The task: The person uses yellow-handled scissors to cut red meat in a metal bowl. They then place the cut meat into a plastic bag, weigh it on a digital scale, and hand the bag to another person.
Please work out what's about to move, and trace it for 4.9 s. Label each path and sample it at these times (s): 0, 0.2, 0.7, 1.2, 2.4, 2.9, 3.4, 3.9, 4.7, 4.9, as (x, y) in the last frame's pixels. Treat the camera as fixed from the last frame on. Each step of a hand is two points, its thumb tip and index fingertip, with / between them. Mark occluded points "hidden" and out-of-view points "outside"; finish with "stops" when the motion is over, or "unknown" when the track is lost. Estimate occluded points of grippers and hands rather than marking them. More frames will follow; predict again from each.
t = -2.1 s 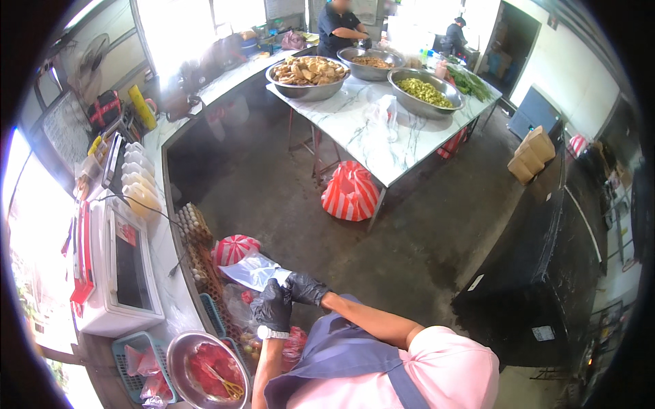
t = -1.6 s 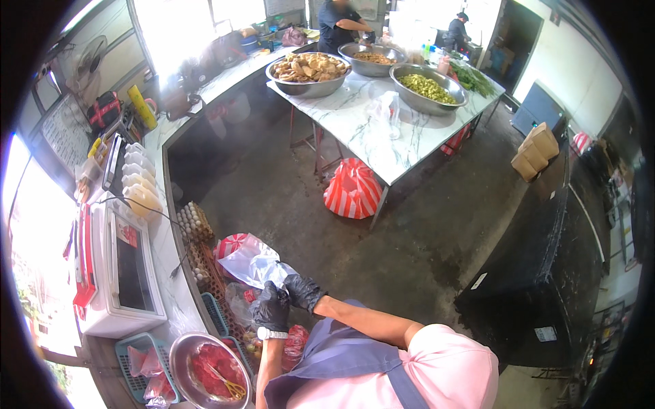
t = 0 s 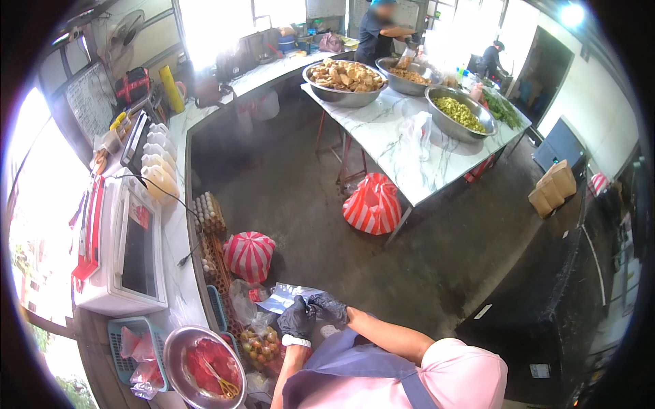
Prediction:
clear plastic bag: (287, 299) (296, 297) (276, 331) outside outside outside outside stops
raw red meat: (210, 365) (210, 365) (210, 365) (210, 365) (210, 365) (210, 365) (203, 363) (184, 378) (202, 357) (192, 365)
left hand: (310, 306)/(300, 304) (302, 306)/(293, 307) (266, 334)/(258, 331) outside outside outside outside stops
right hand: (309, 303)/(300, 299) (305, 308)/(298, 307) (290, 321)/(280, 319) (242, 356)/(239, 359) (213, 364)/(214, 362) (214, 381)/(208, 377) (213, 369)/(204, 363) (173, 367)/(171, 366) (193, 345)/(183, 341) (178, 349)/(168, 344)

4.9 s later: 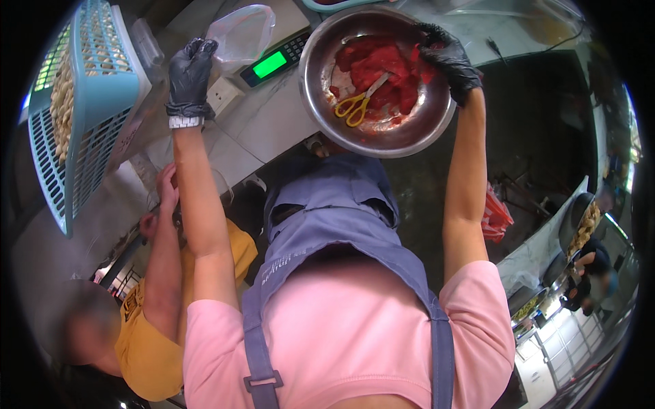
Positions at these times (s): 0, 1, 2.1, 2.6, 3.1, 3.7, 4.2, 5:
clear plastic bag: (242, 36) (245, 29) (249, 32) (240, 32) (243, 31) (245, 30) (250, 26) (268, 25)
yellow-handled scissors: (361, 101) (361, 101) (361, 101) (361, 101) (361, 101) (369, 94) (357, 103) (375, 104)
raw red meat: (389, 65) (373, 69) (404, 58) (400, 49) (367, 71) (349, 78) stops
left hand: (210, 44)/(212, 52) (213, 39)/(215, 43) (221, 37)/(220, 45) (210, 41)/(212, 47) (211, 41)/(212, 48) (218, 35)/(216, 46) (221, 35)/(217, 41) (224, 47)/(220, 49)
right hand: (421, 51)/(417, 29) (382, 68)/(387, 44) (422, 52)/(421, 39) (416, 35)/(412, 23) (324, 87)/(331, 73) (354, 108)/(364, 102) (367, 108)/(372, 101) (369, 107)/(388, 93)

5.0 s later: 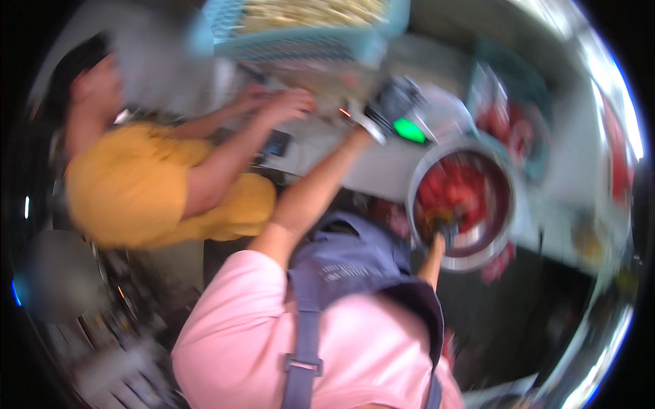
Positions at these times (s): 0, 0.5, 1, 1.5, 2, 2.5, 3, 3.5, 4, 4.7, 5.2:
clear plastic bag: (445, 115) (418, 116) (413, 118) (419, 122) (407, 112) (413, 111) (422, 126) (343, 134) (386, 158) (302, 127) (292, 116)
yellow-handled scissors: (442, 215) (470, 222) (467, 211) (456, 207) (453, 190) (456, 191) (454, 184) (442, 192) (444, 193) (433, 174) (434, 176)
left hand: (412, 99)/(407, 97) (400, 102)/(396, 106) (397, 105)/(388, 109) (400, 111)/(391, 109) (393, 106)/(381, 107) (395, 104)/(382, 105) (405, 113)/(394, 114) (323, 122)/(314, 117) (372, 143)/(364, 138) (251, 130)/(249, 133) (251, 132)/(245, 134)
right hand: (436, 214)/(453, 214) (448, 230)/(450, 221) (456, 211)/(451, 207) (453, 206)/(453, 195) (456, 195)/(454, 181) (456, 192)/(453, 182) (454, 189)/(453, 181) (443, 205)/(446, 196) (453, 204)/(453, 197) (449, 188)/(446, 181) (449, 191)/(447, 184)

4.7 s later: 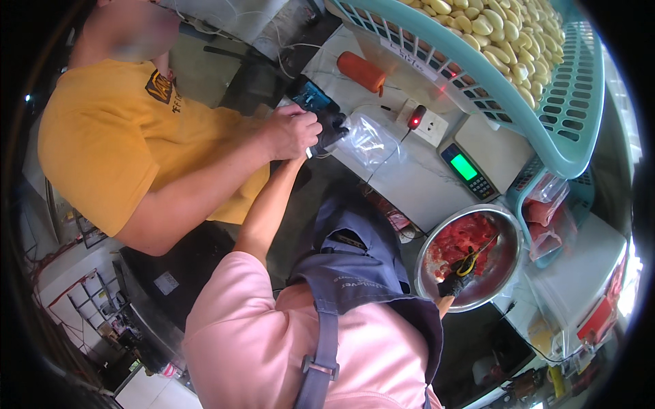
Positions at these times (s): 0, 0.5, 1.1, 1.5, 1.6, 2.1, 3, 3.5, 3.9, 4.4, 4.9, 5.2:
clear plastic bag: (370, 141) (366, 127) (388, 151) (397, 158) (398, 163) (382, 142) (366, 138) (362, 134) (357, 131) (359, 130) stops
left hand: (310, 118)/(307, 121) (310, 122)/(302, 123) (364, 142)/(364, 132) (380, 143)/(373, 140) (381, 147)/(375, 140) (336, 132)/(331, 130) (318, 138)/(313, 136) (312, 147)/(309, 144) (311, 148)/(305, 149) (316, 139)/(310, 139) (310, 105)/(313, 109) (311, 103)/(310, 109)
right hand: (472, 257)/(472, 247) (470, 259)/(471, 249) (469, 260)/(468, 251) (465, 264)/(467, 255) (466, 260)/(468, 251) (466, 260)/(468, 250) (463, 264)/(465, 255) (460, 265)/(462, 257) (462, 262)/(462, 254) (461, 250)/(460, 242) stops

